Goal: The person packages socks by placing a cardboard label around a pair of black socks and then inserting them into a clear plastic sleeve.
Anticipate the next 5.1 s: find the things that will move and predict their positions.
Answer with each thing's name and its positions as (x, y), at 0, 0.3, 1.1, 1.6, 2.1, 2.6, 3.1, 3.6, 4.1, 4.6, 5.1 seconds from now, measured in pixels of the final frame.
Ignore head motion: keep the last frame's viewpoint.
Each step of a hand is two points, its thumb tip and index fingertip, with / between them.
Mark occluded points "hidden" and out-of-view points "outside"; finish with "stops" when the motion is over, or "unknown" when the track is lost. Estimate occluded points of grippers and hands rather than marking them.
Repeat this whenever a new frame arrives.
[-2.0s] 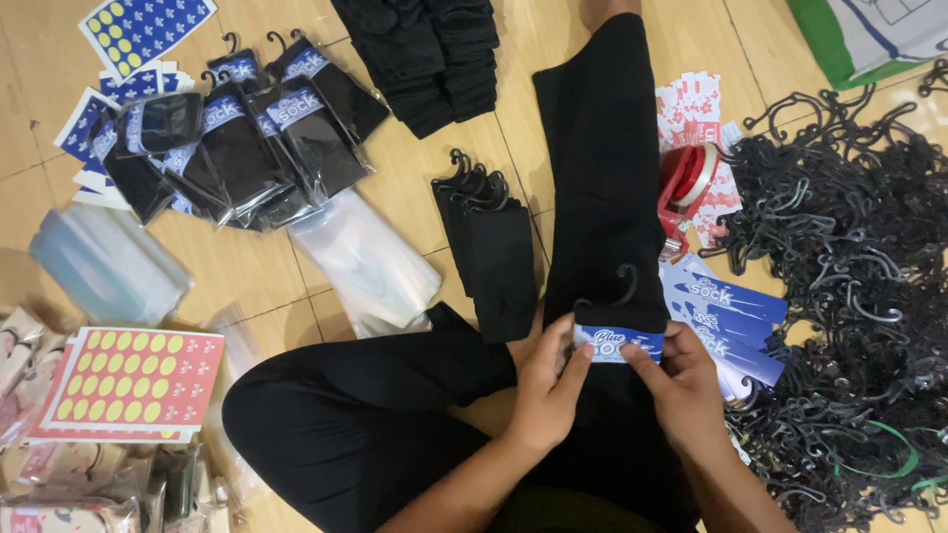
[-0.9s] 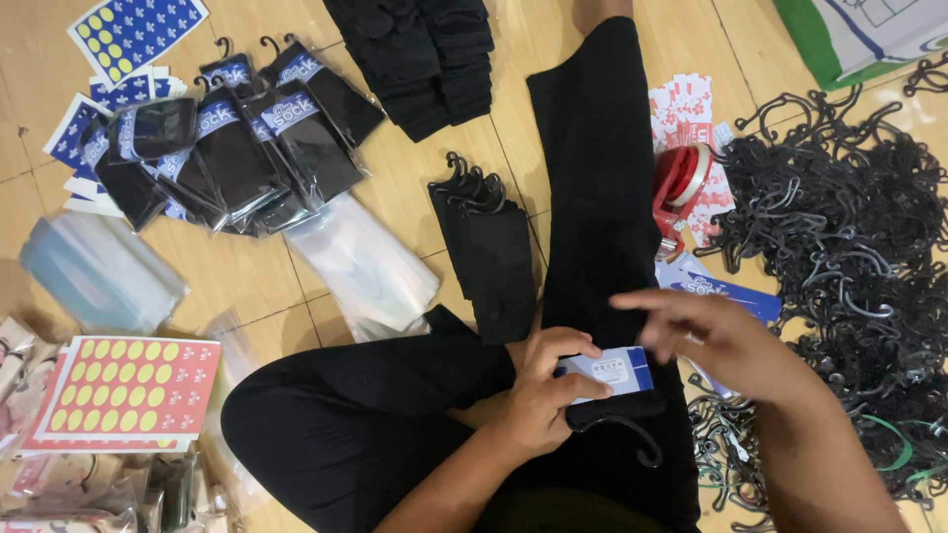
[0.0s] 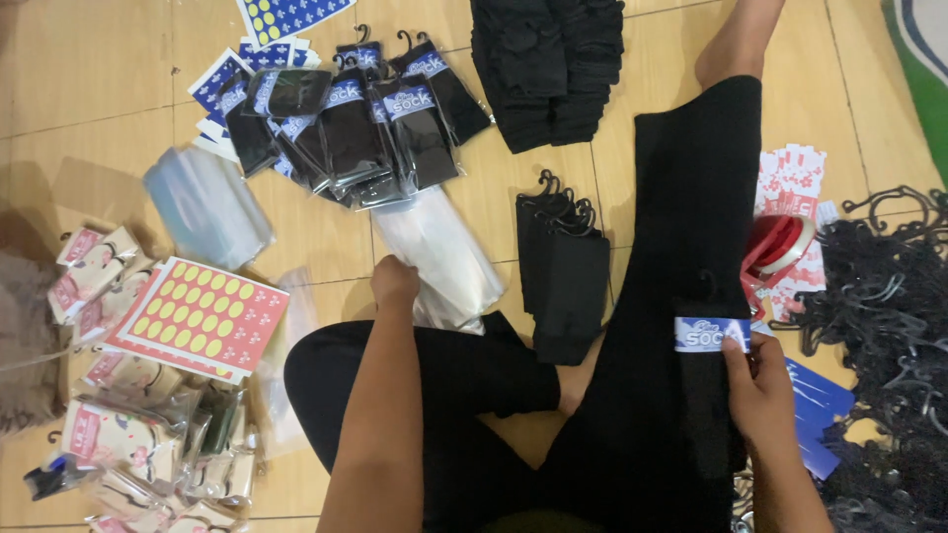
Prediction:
black sock pair with hook: (711, 373) (703, 380) (668, 406) (663, 416) (622, 425) (630, 433) (620, 403) (618, 381) (656, 414) (619, 405) (663, 418)
blue cardboard sock label: (711, 335) (702, 337) (661, 379) (661, 383) (624, 391) (630, 395) (630, 371) (612, 341) (618, 363) (606, 330) (666, 408)
clear plastic sleeve: (437, 255) (430, 259) (576, 293) (595, 297) (590, 283) (622, 307) (615, 311) (604, 306) (645, 380) (619, 403) (665, 408)
left hand: (411, 270)/(401, 272) (402, 251)/(399, 254) (532, 290)/(522, 266) (559, 297)/(550, 257) (584, 311)/(585, 301) (609, 328)/(598, 317) (632, 356)/(609, 309) (622, 363)/(606, 317) (579, 332)/(622, 327) (605, 349)/(612, 331) (658, 411)/(657, 373)
right hand: (730, 347)/(736, 341) (716, 347)/(726, 334) (682, 392)/(699, 340) (682, 398)/(715, 352) (639, 400)/(681, 346) (654, 390)/(634, 372) (625, 408)/(664, 348) (625, 404)/(661, 343) (654, 428)/(655, 389) (705, 497)/(684, 458) (719, 352)/(703, 332)

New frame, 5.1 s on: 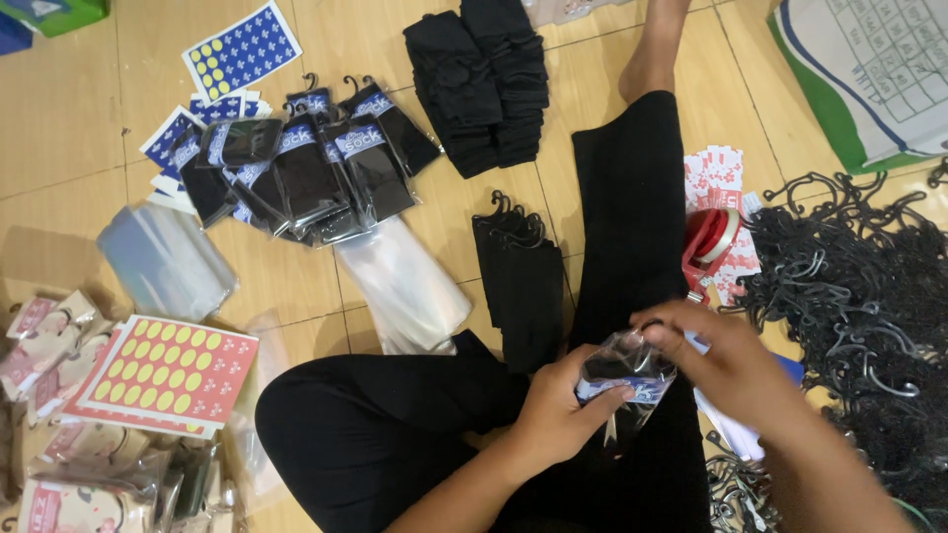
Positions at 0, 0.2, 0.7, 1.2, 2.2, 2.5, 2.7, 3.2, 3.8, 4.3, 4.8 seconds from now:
black sock pair with hook: (628, 403) (699, 314) (617, 399) (648, 422) (625, 403) (603, 399) (424, 278) (365, 174) stops
blue cardboard sock label: (625, 389) (735, 304) (614, 462) (655, 459) (655, 427) (635, 417) (531, 319) (345, 144) stops
clear plastic sleeve: (628, 392) (691, 319) (617, 388) (648, 411) (622, 400) (600, 395) (424, 278) (365, 177) stops
black sock pair with hook: (529, 303) (529, 303) (529, 303) (529, 303) (529, 303) (529, 303) (529, 303) (562, 316) (643, 376) (646, 379) (642, 389)
blue cardboard sock label: hidden hidden hidden hidden hidden hidden hidden hidden (746, 382) (791, 417) (634, 365)
left hand: (622, 396)/(616, 361) (583, 386)/(583, 377) (610, 377)/(611, 349) (592, 358)/(611, 378) (575, 388)/(594, 335) (551, 389)/(565, 317) (402, 315)/(381, 236) (554, 338)/(535, 288) (633, 343)/(631, 331) (651, 371)/(637, 342) (633, 367)/(617, 356)
right hand: (665, 331)/(650, 316) (865, 273)/(852, 257) (658, 368)/(660, 349) (686, 338)/(667, 363) (678, 317)/(672, 313) (591, 364)/(595, 292) (575, 290)/(569, 261) (581, 328)/(582, 306) (737, 403)/(742, 391) (789, 382)/(792, 367) (677, 368)/(680, 329)

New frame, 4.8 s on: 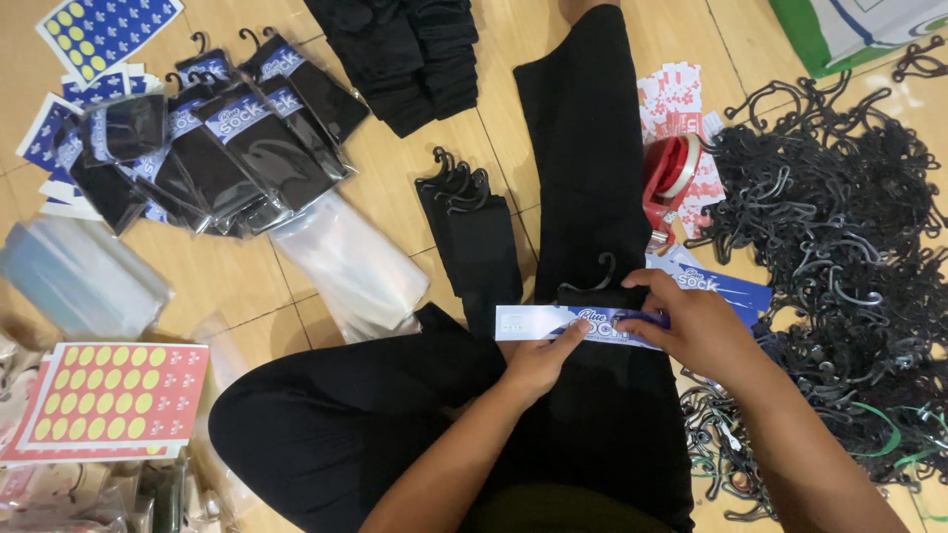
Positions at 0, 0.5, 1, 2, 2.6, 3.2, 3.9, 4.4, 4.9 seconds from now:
black sock pair with hook: (595, 355) (597, 360) (604, 360) (587, 363) (600, 398) (662, 314) (628, 334) (584, 379) (557, 368)
blue cardboard sock label: (590, 326) (582, 337) (589, 334) (584, 333) (596, 369) (655, 274) (616, 308) (569, 350) (559, 337)
clear plastic sleeve: (353, 264) (353, 264) (353, 264) (353, 264) (353, 264) (351, 263) (382, 257) (462, 287) (538, 257)
left hand: (589, 328)/(575, 315) (578, 333)/(574, 319) (545, 337)/(542, 308) (580, 338)/(567, 309) (599, 392)/(597, 383) (352, 268)/(325, 258) (353, 264)/(335, 252) (419, 258)/(422, 258) (543, 306)/(516, 258)
right hand: (631, 328)/(632, 286) (610, 347)/(635, 316) (625, 343)/(629, 323) (669, 236)/(664, 236) (625, 360)/(592, 297) (684, 286)/(671, 275) (635, 316)/(645, 260) (595, 366)/(589, 303) (560, 349)/(587, 283)

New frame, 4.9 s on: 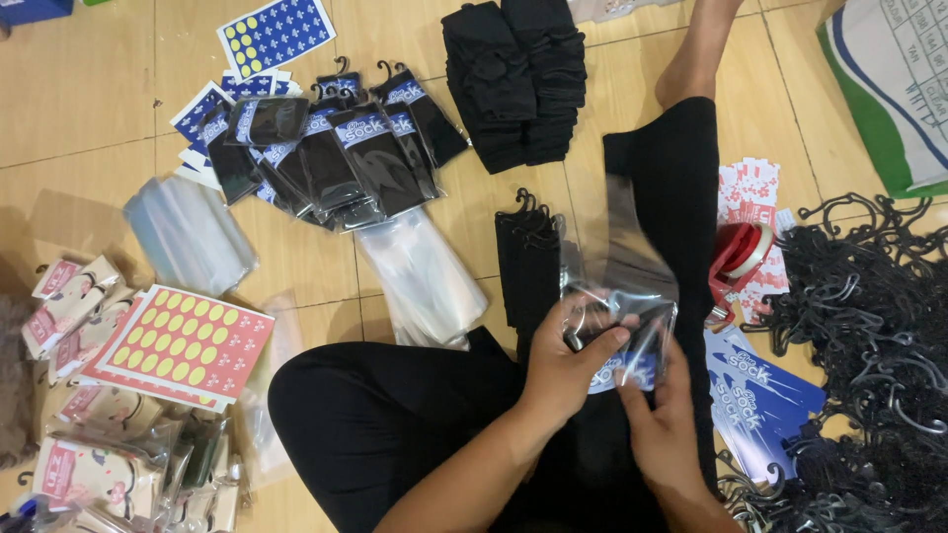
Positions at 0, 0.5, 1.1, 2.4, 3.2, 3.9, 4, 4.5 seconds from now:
black sock pair with hook: (615, 400) (598, 369) (633, 400) (685, 315) (631, 397) (626, 423) (626, 424) (628, 413)
blue cardboard sock label: (619, 372) (594, 334) (593, 343) (720, 301) (629, 442) (662, 462) (666, 455) (668, 435)
clear plastic sleeve: (619, 289) (589, 298) (618, 358) (684, 318) (640, 378) (630, 417) (627, 418) (624, 407)
left hand: (616, 334)/(595, 288) (600, 341)/(585, 311) (559, 319)/(600, 312) (593, 367)/(593, 356) (625, 341)/(649, 313) (616, 380)/(650, 371) (607, 381)/(636, 350) (600, 389)/(609, 335)
right hand: (620, 382)/(654, 326) (608, 389)/(635, 333) (625, 405)/(619, 375) (880, 272)/(854, 270) (712, 353)/(702, 334) (691, 336)/(674, 337) (714, 312)/(714, 301) (705, 327)/(704, 329)

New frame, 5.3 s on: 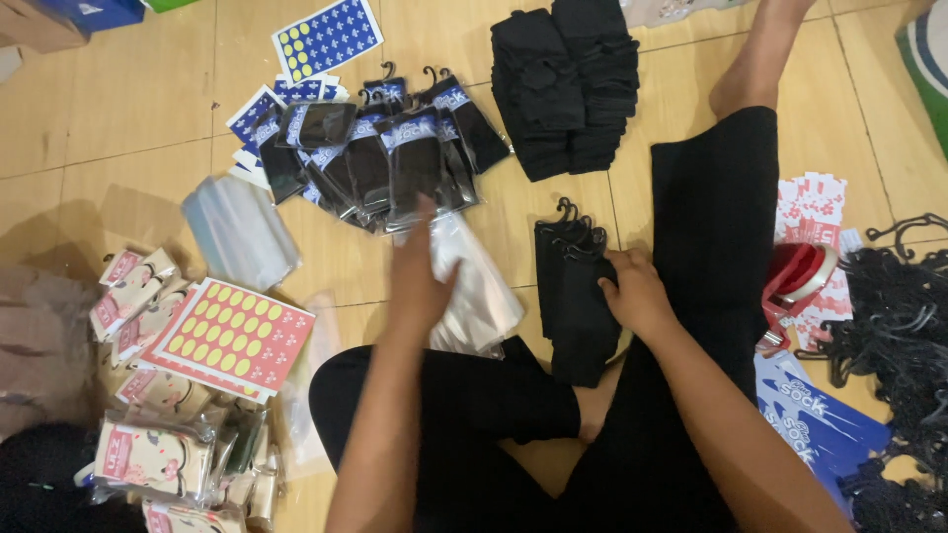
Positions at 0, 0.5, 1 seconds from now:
black sock pair with hook: (587, 314) (682, 377) (701, 399)
left hand: (460, 266)/(430, 206) (675, 378)/(676, 357) (701, 378)/(694, 350)
right hand: (604, 279)/(609, 255) (666, 412)/(681, 389) (819, 421)/(837, 403)

